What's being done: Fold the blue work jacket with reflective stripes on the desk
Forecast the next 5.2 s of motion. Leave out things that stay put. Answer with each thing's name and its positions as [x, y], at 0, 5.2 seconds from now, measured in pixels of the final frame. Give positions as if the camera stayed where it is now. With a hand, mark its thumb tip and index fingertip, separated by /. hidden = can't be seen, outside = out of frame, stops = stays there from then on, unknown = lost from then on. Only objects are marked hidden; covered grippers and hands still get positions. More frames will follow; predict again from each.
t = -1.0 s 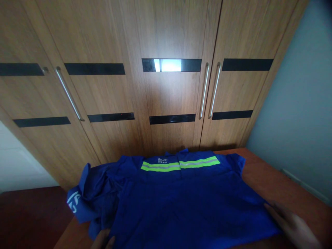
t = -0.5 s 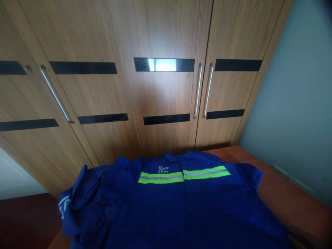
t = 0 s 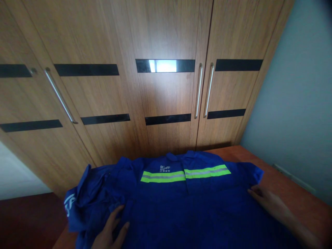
blue work jacket with reflective stripes: [189, 214] [195, 207]
right hand: [249, 190]/[249, 194] [214, 189]/[213, 178]

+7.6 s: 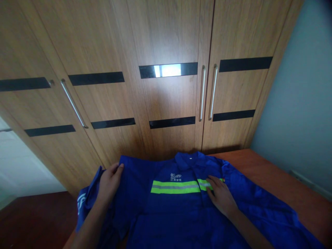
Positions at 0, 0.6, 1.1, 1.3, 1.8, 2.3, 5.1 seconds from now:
blue work jacket with reflective stripes: [195, 214] [204, 222] [201, 218] [203, 219] [205, 217] [207, 216] [209, 213]
blue work garment with reflective stripe: [91, 197] [91, 197] [91, 197] [105, 208] [113, 195] stops
left hand: [124, 162]/[127, 165] [165, 222]/[169, 208] [164, 239]/[167, 215] [148, 221]/[152, 203] [131, 187]/[130, 175] [142, 223]/[145, 210] [159, 188]/[163, 187]
right hand: [208, 187]/[205, 180] [209, 187]/[206, 180] [162, 194]/[160, 182] [158, 195]/[158, 183] unknown

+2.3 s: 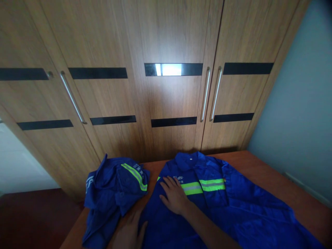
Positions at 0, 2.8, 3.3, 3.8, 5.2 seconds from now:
blue work jacket with reflective stripes: [207, 214] [211, 211] [210, 237] [212, 240] [213, 228]
left hand: [143, 221]/[146, 208] [162, 186]/[166, 185] unknown
right hand: [160, 195]/[160, 182] [247, 182]/[242, 181] [293, 248]/[264, 233] [251, 240]/[237, 216] [249, 205]/[250, 192]

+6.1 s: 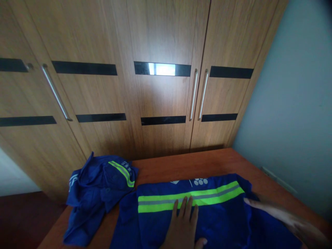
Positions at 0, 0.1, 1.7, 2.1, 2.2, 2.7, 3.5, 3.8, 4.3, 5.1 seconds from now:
blue work jacket with reflective stripes: [200, 218] [200, 218] [164, 206] [163, 206] [162, 205] [159, 203] [167, 204] [170, 203] [198, 186] [206, 177]

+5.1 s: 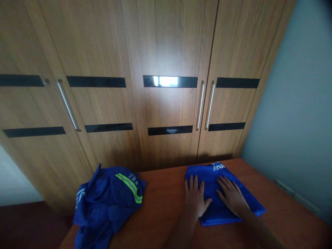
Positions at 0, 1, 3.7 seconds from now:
blue work garment with reflective stripe: [107, 203] [124, 210] [149, 220]
left hand: [213, 200]/[204, 182] [116, 204]/[113, 194] unknown
right hand: [218, 191]/[217, 181] [200, 210]/[201, 196] [180, 185]/[178, 181]

